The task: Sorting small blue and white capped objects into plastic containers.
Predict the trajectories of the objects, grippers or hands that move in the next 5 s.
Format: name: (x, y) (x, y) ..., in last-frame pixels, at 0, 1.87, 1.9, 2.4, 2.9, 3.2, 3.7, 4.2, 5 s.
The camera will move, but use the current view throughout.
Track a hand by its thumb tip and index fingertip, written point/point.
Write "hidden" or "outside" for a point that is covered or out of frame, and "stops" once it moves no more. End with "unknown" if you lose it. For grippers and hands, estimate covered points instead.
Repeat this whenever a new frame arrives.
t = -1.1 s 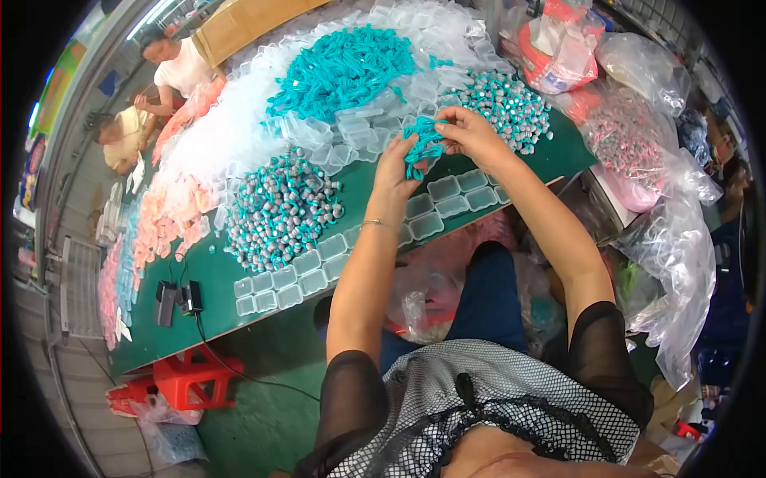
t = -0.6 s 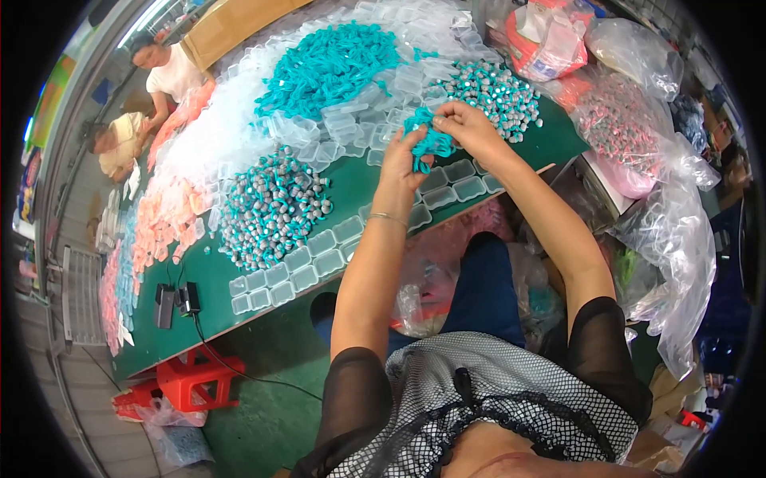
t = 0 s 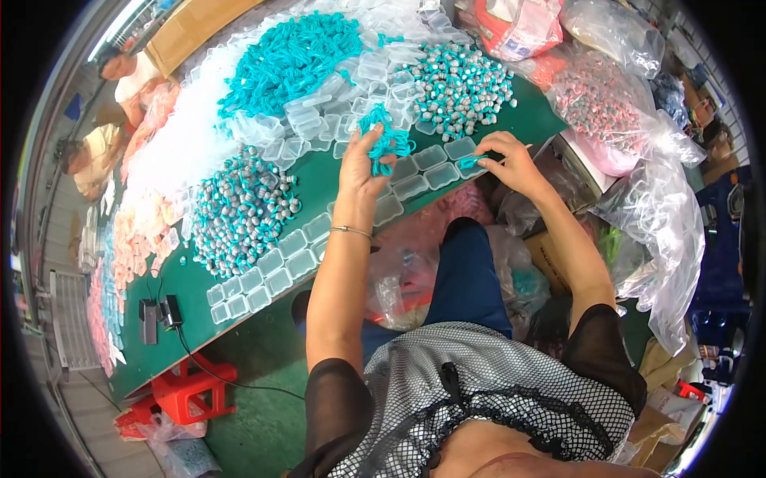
bunch of teal cords: (385, 137) (370, 152) (369, 152) (372, 161) (355, 172) (351, 177) (353, 182) (351, 187) (318, 193)
folded teal cord: hidden hidden hidden hidden (395, 150) (395, 154) (407, 176) (407, 183) hidden
left hand: (377, 126)/(371, 122) (366, 139)/(361, 134) (365, 140)/(360, 134) (369, 150)/(361, 142) (353, 158)/(347, 152) (346, 163)/(341, 157) (349, 168)/(344, 160) (346, 172)/(341, 164) (310, 181)/(309, 177)
right hand: (482, 163)/(480, 153) (452, 171)/(449, 162) (452, 172)/(449, 164) (449, 173)/(450, 167) (424, 151)/(421, 146) (404, 153)/(394, 153) (419, 178)/(412, 170) (413, 182)/(411, 180) (392, 198)/(383, 189)

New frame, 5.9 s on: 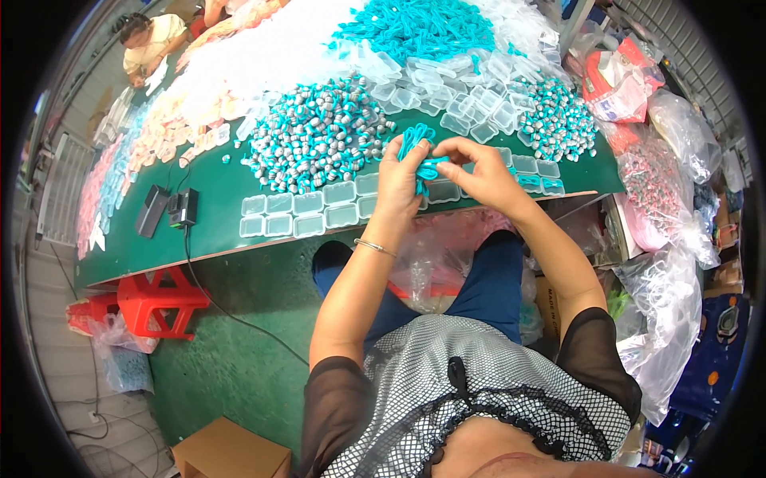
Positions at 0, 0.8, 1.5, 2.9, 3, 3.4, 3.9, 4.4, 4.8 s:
bunch of teal cords: (420, 155) (392, 159) (352, 167) (347, 184) (337, 183) (318, 187) (315, 191) (296, 198) (292, 203)
folded teal cord: (437, 161) (442, 188) hidden hidden hidden (455, 186) stops
folded teal cord: hidden hidden hidden (361, 162) (368, 171) (371, 200) (364, 203) hidden hidden
left hand: (422, 140)/(418, 135) (393, 146)/(390, 142) (353, 154)/(349, 149) (333, 164)/(345, 164) (320, 163)/(331, 162) (302, 171)/(310, 164) (304, 174)/(311, 171) (292, 182)/(297, 176) (288, 188)/(293, 180)
right hand: (442, 169)/(440, 156) (451, 191)/(447, 182) (428, 193)/(423, 184) (382, 159)/(381, 153) (389, 171)/(390, 164) (388, 201)/(388, 198) (378, 196)/(368, 188) (350, 197)/(342, 187) (352, 210)/(348, 206)

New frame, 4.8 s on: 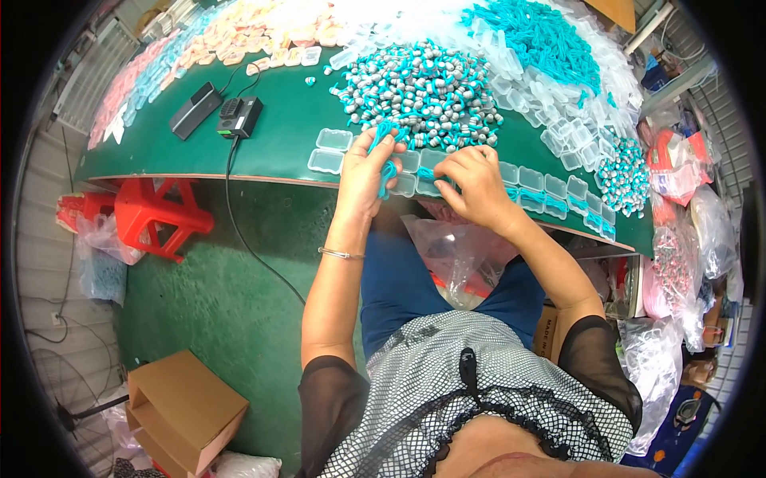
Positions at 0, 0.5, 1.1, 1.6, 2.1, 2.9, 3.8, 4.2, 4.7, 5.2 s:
bunch of teal cords: (385, 153) (390, 151) (394, 151) (395, 158) (367, 149) (347, 158) (313, 161) (302, 166) (310, 165) (292, 164)
folded teal cord: hidden hidden hidden hidden (399, 154) (396, 181) stops
left hand: (390, 136)/(394, 130) (394, 137)/(398, 131) (401, 140)/(405, 134) (396, 139)/(404, 137) (370, 134)/(378, 133) (345, 137)/(360, 131) (313, 142)/(325, 133) (300, 145)/(311, 135) (307, 145)/(321, 136) (291, 143)/(304, 132)
right hand: (442, 184)/(441, 178) (436, 183)/(432, 169) (435, 186)/(437, 175) (441, 178)/(437, 167) (413, 159)/(414, 149) (394, 163)/(391, 143) (364, 168)/(366, 158) (367, 168)/(366, 165) (365, 161)/(359, 154) (341, 149)/(334, 139)

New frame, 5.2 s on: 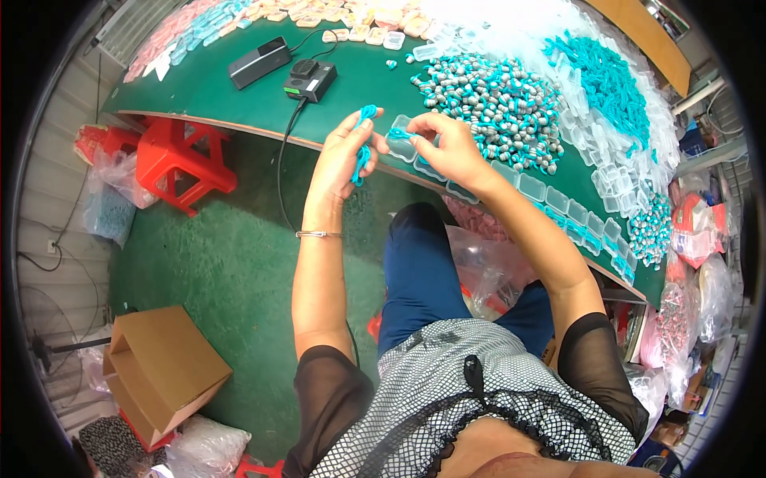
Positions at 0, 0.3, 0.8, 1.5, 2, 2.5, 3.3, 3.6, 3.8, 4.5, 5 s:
bunch of teal cords: (364, 141) (365, 119) (373, 126) (526, 114) hidden hidden hidden hidden hidden hidden hidden
left hand: (370, 120)/(382, 113) (369, 120)/(373, 117) (379, 130)/(379, 124) (533, 115)/(533, 118) (590, 115)/(588, 98) (504, 146)/(512, 141) (453, 148)/(456, 143) (457, 145)/(457, 140) (452, 136)/(453, 133) (440, 144)/(441, 135) (453, 149)/(454, 139)
right hand: (414, 140)/(409, 128) (403, 145)/(406, 137) (404, 144)/(405, 140) (535, 218)/(538, 202) (571, 259)/(571, 254) (566, 261)/(566, 256) (552, 261)/(552, 253) (550, 248)/(548, 240) (506, 179)/(506, 174) (473, 148)/(466, 147) (472, 148)/(465, 144)

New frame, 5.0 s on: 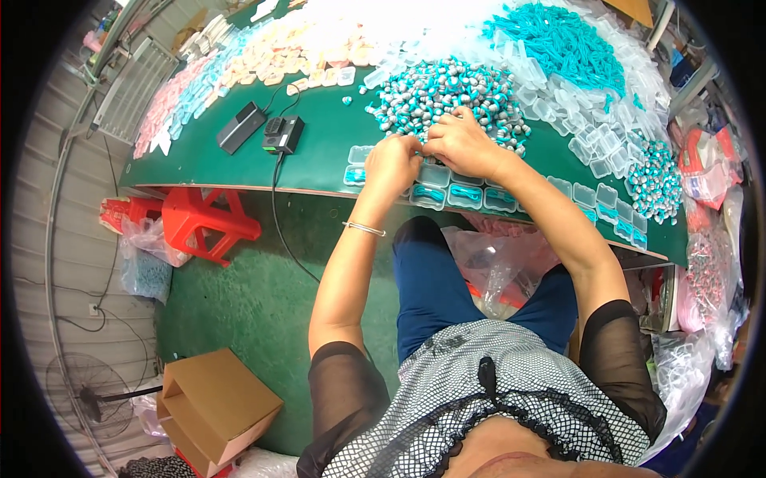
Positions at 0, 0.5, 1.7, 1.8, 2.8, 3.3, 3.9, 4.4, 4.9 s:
teal and grey capped piece: hidden (414, 154) (403, 154) (400, 155) (380, 166) (347, 173) (358, 174) stops
teal and grey capped piece: hidden hidden hidden hidden (577, 154) (392, 164) (364, 173) stops
left hand: (419, 162)/(418, 152) (414, 165)/(412, 153) (400, 162)/(396, 146) (399, 163)/(396, 147) (378, 173)/(375, 161) (346, 178)/(345, 169) (353, 178)/(353, 171) stops
right hand: (437, 156)/(429, 153) (435, 156)/(428, 154) (629, 174)/(632, 168) (629, 172)/(632, 167) (577, 155)/(572, 148) (396, 168)/(393, 158) (369, 174)/(364, 163) stops

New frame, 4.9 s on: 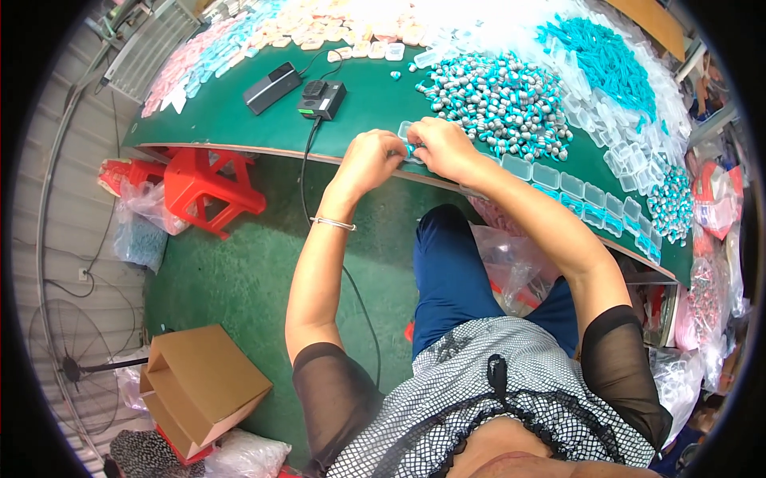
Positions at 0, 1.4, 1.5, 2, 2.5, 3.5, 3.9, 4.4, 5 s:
teal and grey capped piece: hidden hidden hidden (425, 93) (435, 116) (440, 167) (440, 164) (441, 160) hidden
teal and grey capped piece: hidden hidden hidden hidden (642, 199) (511, 182) (448, 166) (447, 162) hidden
left hand: (398, 157)/(401, 152) (430, 120)/(426, 111) (436, 120)/(433, 110) (421, 102)/(423, 98) (433, 118)/(430, 109) (436, 166)/(441, 159) (433, 168)/(438, 165) (433, 169)/(437, 161) (451, 131)/(447, 131)
right hand: (417, 150)/(414, 140) (531, 158)/(527, 152) (558, 167)/(554, 162) (662, 206)/(659, 199) (645, 204)/(646, 196) (516, 189)/(520, 173) (450, 174)/(450, 159) (455, 170)/(450, 164) (557, 173)/(553, 168)

